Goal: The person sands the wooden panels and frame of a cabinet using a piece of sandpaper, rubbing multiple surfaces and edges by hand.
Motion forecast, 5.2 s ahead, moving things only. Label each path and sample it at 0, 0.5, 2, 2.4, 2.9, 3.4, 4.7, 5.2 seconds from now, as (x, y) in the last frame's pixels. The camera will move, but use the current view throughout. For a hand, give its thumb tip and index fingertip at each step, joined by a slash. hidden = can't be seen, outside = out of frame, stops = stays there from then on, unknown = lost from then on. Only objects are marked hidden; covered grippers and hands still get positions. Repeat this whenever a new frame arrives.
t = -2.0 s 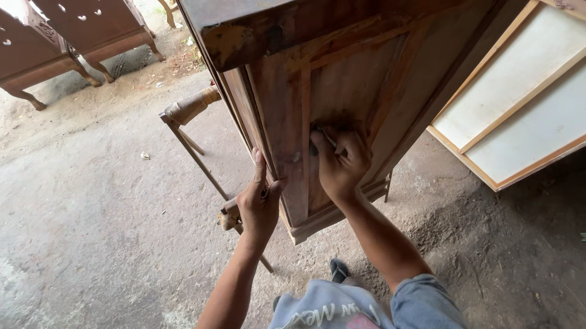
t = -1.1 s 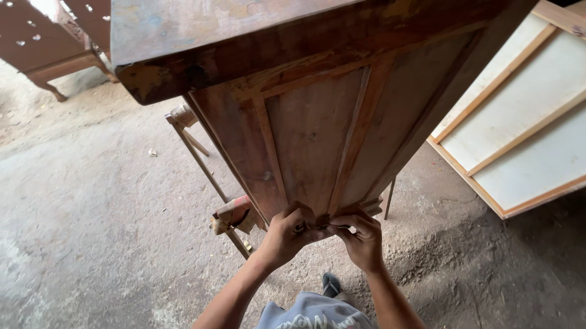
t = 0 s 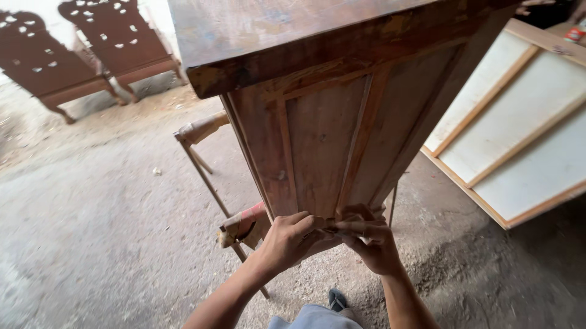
folded dark gray sandpaper: (337, 228) (380, 155) (354, 105) (343, 125) (324, 113) (320, 127) (345, 147) (341, 166)
small rolled sandpaper piece: hidden hidden (249, 80) (243, 92) (243, 95) (242, 100) (255, 134) (275, 171)
left hand: (325, 236)/(324, 225) (295, 141)/(270, 127) (270, 51)/(255, 25) (274, 62)/(234, 27) (270, 63)/(235, 35) (264, 60)/(237, 32) (291, 134)/(235, 100) (307, 165)/(250, 128)
right hand: (341, 238)/(337, 228) (372, 149)/(371, 138) (350, 114)/(357, 90) (336, 119)/(348, 99) (318, 119)/(321, 103) (311, 128)/(316, 113) (340, 165)/(339, 157) (326, 169)/(334, 156)

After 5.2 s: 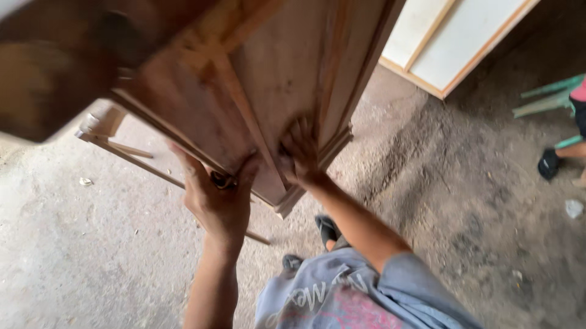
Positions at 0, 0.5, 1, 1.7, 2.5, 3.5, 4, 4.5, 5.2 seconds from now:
folded dark gray sandpaper: (291, 137) (302, 150) (303, 143) (301, 141) (298, 130) (300, 155) (353, 229) (344, 193) (336, 155)
small rolled sandpaper piece: (221, 180) (224, 184) (215, 182) (215, 179) (216, 184) (235, 225) (310, 240) hidden hidden
left hand: (256, 156)/(162, 140) (263, 163)/(174, 138) (251, 160)/(165, 142) (249, 153)/(183, 134) (242, 159)/(169, 147) (254, 194)/(227, 179) (327, 241)/(324, 228) (344, 193)/(344, 193) (339, 159)/(332, 153)
right hand: (277, 147)/(279, 129) (293, 158)/(293, 141) (299, 153)/(299, 132) (295, 154)/(299, 130) (289, 129)/(290, 100) (291, 165)/(286, 154) (365, 225)/(358, 223) (350, 186)/(340, 186) (352, 175)/(349, 172)

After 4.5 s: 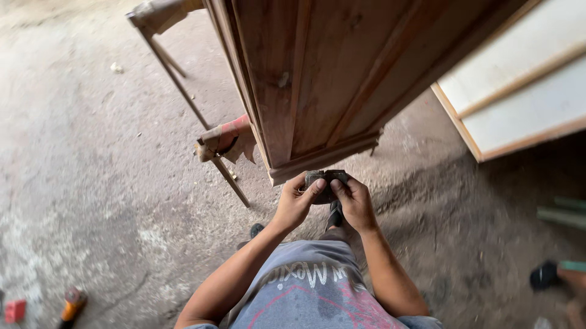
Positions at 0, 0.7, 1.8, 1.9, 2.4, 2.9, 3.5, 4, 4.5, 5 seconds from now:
folded dark gray sandpaper: (325, 185) (338, 148) (382, 169) (381, 177) (328, 215) (331, 198) (332, 158) (293, 139) (302, 124) (290, 146)
small rolled sandpaper piece: hidden hidden (376, 200) (369, 206) hidden hidden (262, 190) hidden hidden hidden
left hand: (324, 184)/(325, 185) (337, 152)/(333, 143) (382, 179)/(371, 177) (379, 187)/(369, 184) (328, 224)/(322, 216) (327, 203)/(326, 202) (290, 171)/(245, 161) (271, 153)/(219, 117) (269, 159)/(218, 124) (266, 156)/(209, 123)
right hand: (334, 181)/(326, 177) (345, 175)/(343, 171) (384, 156)/(374, 157) (379, 165)/(374, 168) (334, 222)/(328, 221) (332, 198)/(335, 191) (318, 152)/(336, 164) (290, 137)/(301, 151) (292, 127)/(306, 148) (287, 136)/(308, 154)

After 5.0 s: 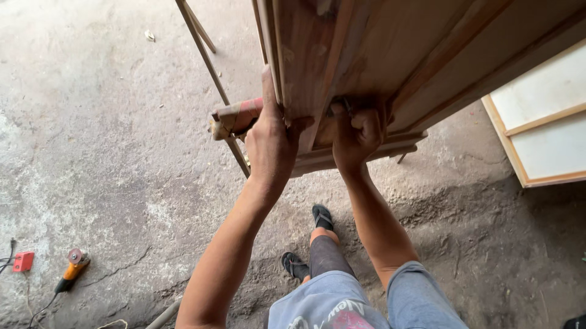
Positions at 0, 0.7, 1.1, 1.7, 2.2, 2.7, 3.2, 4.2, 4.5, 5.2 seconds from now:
folded dark gray sandpaper: (341, 105) (343, 104) (344, 98) (332, 127) (339, 101) (329, 173) (322, 216) (365, 225) (348, 232) (247, 320)
left hand: (309, 117)/(258, 68) (314, 119)/(277, 78) (309, 112)/(280, 80) (314, 113)/(284, 80) (304, 119)/(270, 83) (295, 121)/(268, 87) (302, 193)/(297, 181) (347, 225)/(344, 219) (339, 236)/(333, 213) (233, 307)/(232, 299)
right hand: (339, 93)/(358, 116) (346, 103)/(356, 121) (337, 113)/(344, 128) (327, 124)/(335, 121) (338, 85)/(341, 78) unknown

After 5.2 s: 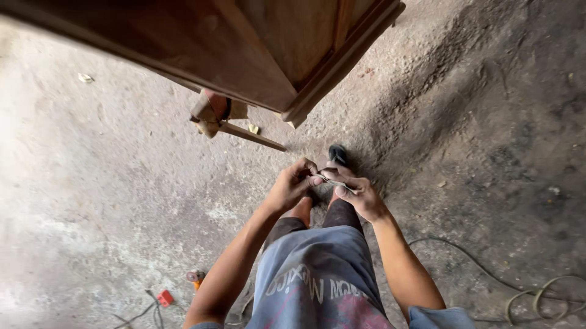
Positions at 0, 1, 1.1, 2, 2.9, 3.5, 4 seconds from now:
folded dark gray sandpaper: (335, 180) (333, 44) (316, 72) (343, 35) (338, 56) (341, 44) (338, 43)
left hand: (320, 176)/(316, 172) (293, 102)/(285, 100) (290, 99)/(283, 97) (294, 91)/(283, 92) (288, 103)/(282, 101) (287, 98)/(278, 101) (289, 104)/(276, 104)
right hand: (333, 186)/(326, 174) (330, 59)/(329, 45) (329, 60)/(332, 42) (332, 52)/(334, 41) (329, 65)/(337, 43) (332, 50)/(341, 32) (337, 52)/(349, 36)

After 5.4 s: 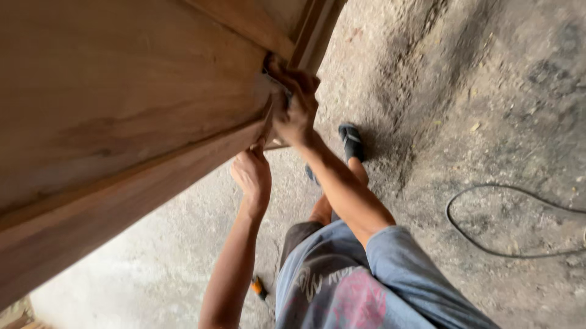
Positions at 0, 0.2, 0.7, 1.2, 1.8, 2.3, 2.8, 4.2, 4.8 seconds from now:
folded dark gray sandpaper: (272, 73) (272, 78) (269, 77) (172, 78) (274, 87) (258, 71) (237, 54) (294, 87) (330, 139)
small rolled sandpaper piece: hidden hidden hidden hidden hidden (226, 172) (228, 154) hidden hidden
left hand: (257, 142)/(249, 150) (260, 141)/(248, 145) (259, 141)/(248, 145) (260, 146)/(258, 152) (267, 144)/(257, 149) (245, 149)/(207, 146) (236, 133)/(211, 135) (245, 147)/(240, 137) (324, 153)/(315, 125)
right hand: (276, 85)/(274, 71) (277, 86)/(275, 74) (272, 85)/(268, 77) (208, 93)/(207, 73) (267, 91)/(262, 73) (255, 74)/(246, 60) (238, 69)/(231, 52) (294, 87)/(288, 77) (343, 135)/(340, 130)

